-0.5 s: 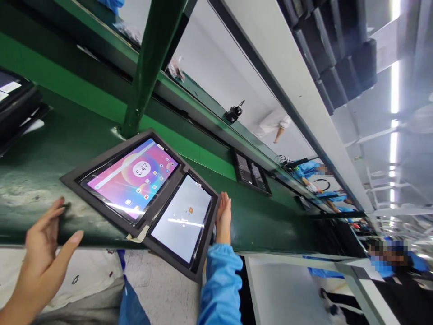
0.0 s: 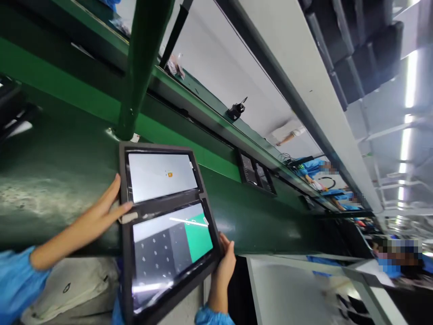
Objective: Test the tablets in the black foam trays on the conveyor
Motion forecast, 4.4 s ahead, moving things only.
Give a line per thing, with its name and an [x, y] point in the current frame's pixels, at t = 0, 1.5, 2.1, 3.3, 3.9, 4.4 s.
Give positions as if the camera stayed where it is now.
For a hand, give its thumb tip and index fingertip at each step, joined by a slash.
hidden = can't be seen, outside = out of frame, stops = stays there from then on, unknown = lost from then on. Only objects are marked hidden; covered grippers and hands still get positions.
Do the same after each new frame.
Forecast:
black foam tray with two tablets: [168, 217] [157, 214] [155, 209] [160, 196] [165, 196] [164, 195]
left hand: [127, 196]/[117, 174] [117, 243]/[135, 225] [84, 210]/[89, 189] [144, 147]/[143, 140] [150, 161]/[158, 156] [147, 156]/[153, 146]

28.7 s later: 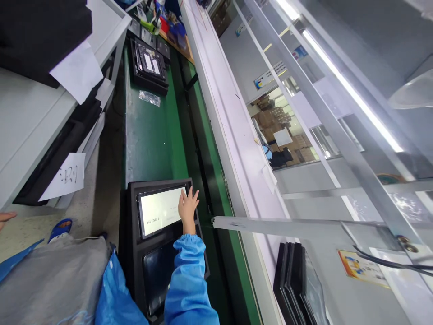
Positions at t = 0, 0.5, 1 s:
right hand: [185, 196]/[183, 190] [185, 228]/[185, 220] [193, 270]/[196, 267]

